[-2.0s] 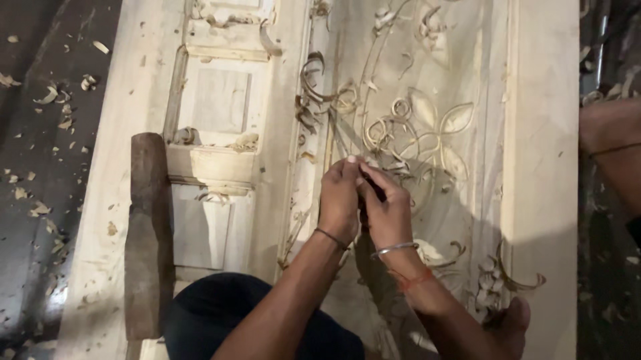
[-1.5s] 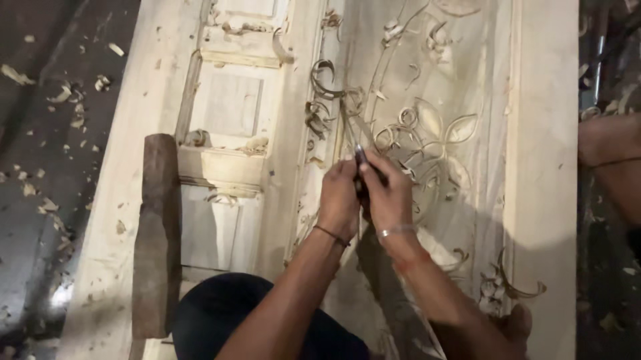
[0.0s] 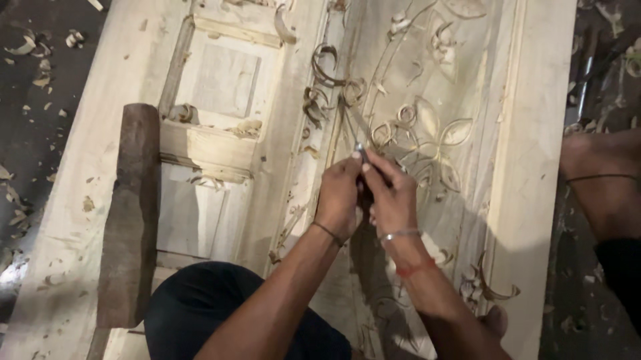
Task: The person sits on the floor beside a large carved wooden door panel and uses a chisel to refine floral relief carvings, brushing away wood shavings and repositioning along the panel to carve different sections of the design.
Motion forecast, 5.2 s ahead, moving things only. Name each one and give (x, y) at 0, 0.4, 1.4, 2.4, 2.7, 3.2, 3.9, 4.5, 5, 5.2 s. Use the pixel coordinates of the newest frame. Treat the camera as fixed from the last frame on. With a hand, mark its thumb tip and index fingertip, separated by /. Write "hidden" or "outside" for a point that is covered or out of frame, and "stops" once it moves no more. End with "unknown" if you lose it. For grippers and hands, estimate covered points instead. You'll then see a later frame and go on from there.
flat steel chisel with dark wooden handle: (361, 151) (362, 157) (360, 146) (358, 150) (358, 142) (359, 145) (406, 173) outside (634, 150) (617, 161)
left hand: (359, 157)/(369, 173) (359, 156)/(371, 174) (360, 152)/(371, 173) (356, 150)/(364, 169) (352, 151)/(360, 169) (343, 156)/(355, 158) (319, 126)/(321, 121) (89, 321)/(59, 318) (37, 329)/(19, 338) (36, 356)/outside
right hand: (366, 172)/(363, 157) (369, 175)/(366, 160) (369, 163)/(367, 148) (366, 163)/(361, 150) (365, 159)/(361, 145) (366, 154)/(364, 141) (411, 194)/(408, 182) (636, 261)/(640, 236) (514, 239)/(525, 224) (487, 271)/(498, 257)

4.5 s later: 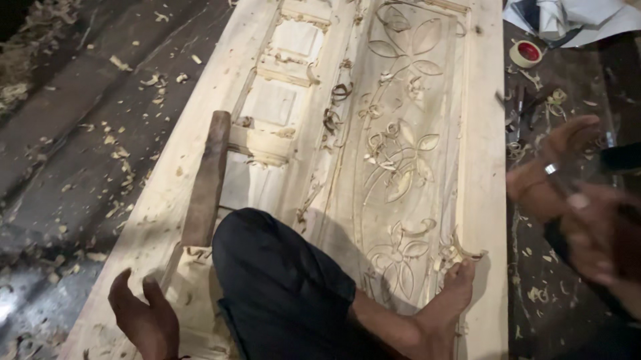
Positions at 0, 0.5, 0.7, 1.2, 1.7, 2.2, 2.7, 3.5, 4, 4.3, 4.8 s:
flat steel chisel with dark wooden handle: (571, 190) (548, 150) (542, 161) (553, 115) (518, 132) (502, 145) (398, 100) (360, 177) (366, 171) stops
left hand: (148, 276)/(127, 270) (97, 291)/(80, 299) (95, 310)/(77, 327) (112, 307)/(88, 328) (110, 302)/(85, 314) (63, 293)/(51, 293) (362, 102)/(366, 93) (332, 113)/(328, 127) (359, 148)/(356, 166) (356, 150)/(354, 169) (354, 150)/(352, 168)
right hand: (547, 207)/(552, 197) (481, 222)/(490, 214) (464, 251)/(474, 244) (509, 187)/(519, 181) (497, 171)/(505, 165) (514, 142)/(519, 132) (401, 110)/(395, 110) (367, 190)/(366, 185) (373, 187)/(373, 179) (371, 185)/(368, 180) (368, 183)/(363, 181)

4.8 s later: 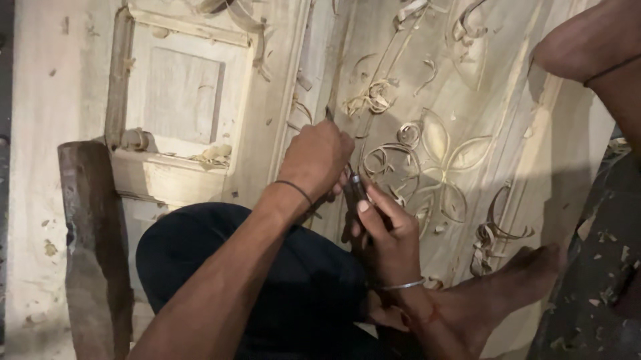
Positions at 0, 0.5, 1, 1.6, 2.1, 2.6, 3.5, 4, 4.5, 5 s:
flat steel chisel with dark wooden handle: (354, 176) (353, 169) (354, 161) (358, 156) (358, 165) (356, 162) (349, 160) (347, 151) (343, 163) (358, 155)
left hand: (343, 141)/(339, 170) (344, 154)/(336, 163) (345, 147)/(339, 156) (345, 140)/(340, 144) (344, 144)/(340, 156) (345, 133)/(343, 146) (342, 118)/(340, 124) (338, 114)/(335, 124) (333, 124)/(328, 133) (343, 69)/(338, 74)
right hand: (361, 204)/(357, 183) (361, 197)/(357, 173) (360, 190)/(354, 168) (365, 186)/(361, 163) (369, 190)/(367, 167) (365, 186)/(367, 160) (357, 181)/(356, 157) (347, 177)/(341, 169) (346, 188)/(341, 167) (357, 182)/(358, 160)

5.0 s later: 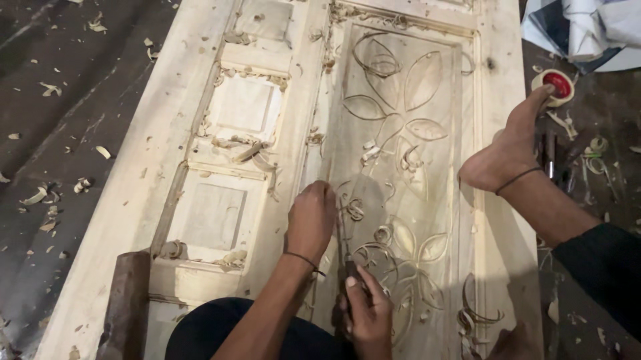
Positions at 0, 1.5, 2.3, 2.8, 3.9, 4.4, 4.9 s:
flat steel chisel with dark wooden handle: (349, 257) (350, 206) (355, 190) (359, 184) (359, 185) (355, 186) (351, 173)
left hand: (330, 190)/(327, 194) (353, 205)/(359, 217) (354, 201)/(363, 218) (358, 198)/(363, 218) (359, 196)/(365, 205) (341, 192)/(337, 183) (337, 207)/(336, 188)
right hand: (350, 281)/(350, 262) (360, 221)/(356, 202) (364, 210)/(359, 193) (370, 210)/(363, 193) (368, 195)/(362, 180) (362, 199)/(360, 182) (358, 193)/(355, 177)

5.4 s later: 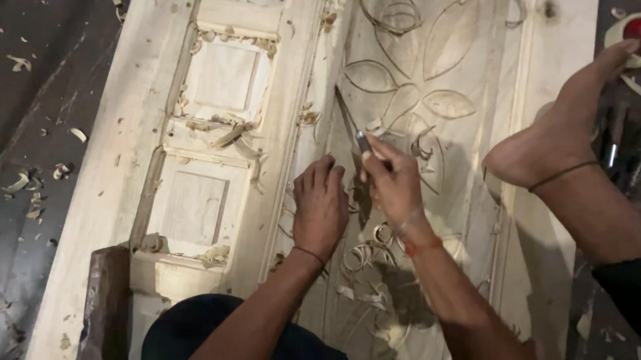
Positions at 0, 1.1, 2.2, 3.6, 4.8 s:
flat steel chisel with dark wooden handle: (360, 136) (363, 148) (365, 141) (366, 131) (375, 130)
left hand: (341, 190)/(340, 170) (347, 187)/(345, 167) (346, 187)/(344, 167) (350, 185)/(347, 165) (354, 185)/(350, 166)
right hand: (367, 166)/(365, 146) (370, 174)/(367, 155) (371, 163)/(367, 143) (371, 152)/(368, 133) (383, 144)/(379, 127)

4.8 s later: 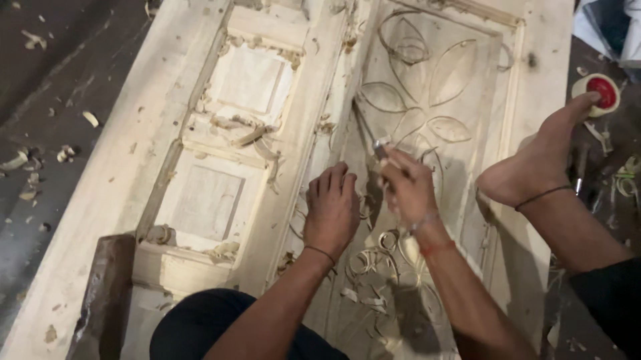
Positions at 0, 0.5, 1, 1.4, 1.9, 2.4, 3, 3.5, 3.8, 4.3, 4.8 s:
flat steel chisel with dark wooden handle: (378, 147) (375, 147) (375, 133) (374, 137) (374, 127) (380, 111) (365, 173) (347, 186) (347, 178) (346, 172) (348, 161)
left hand: (354, 196)/(352, 178) (352, 196)/(350, 176) (352, 196)/(350, 177) (351, 196)/(350, 177) (352, 195)/(351, 176) (355, 193)/(351, 176) (351, 175)/(347, 165) (348, 177)/(351, 184) (348, 173)/(347, 170) (348, 175)/(344, 164) (346, 163)/(344, 158)
right hand: (385, 160)/(381, 144) (382, 160)/(379, 140) (381, 153)/(380, 135) (380, 148)/(378, 135) (380, 144)/(378, 130) (383, 130)/(382, 117) (374, 194)/(369, 175) (354, 195)/(344, 195) (358, 187)/(344, 188) (337, 177)/(330, 177) (332, 163)/(331, 163)

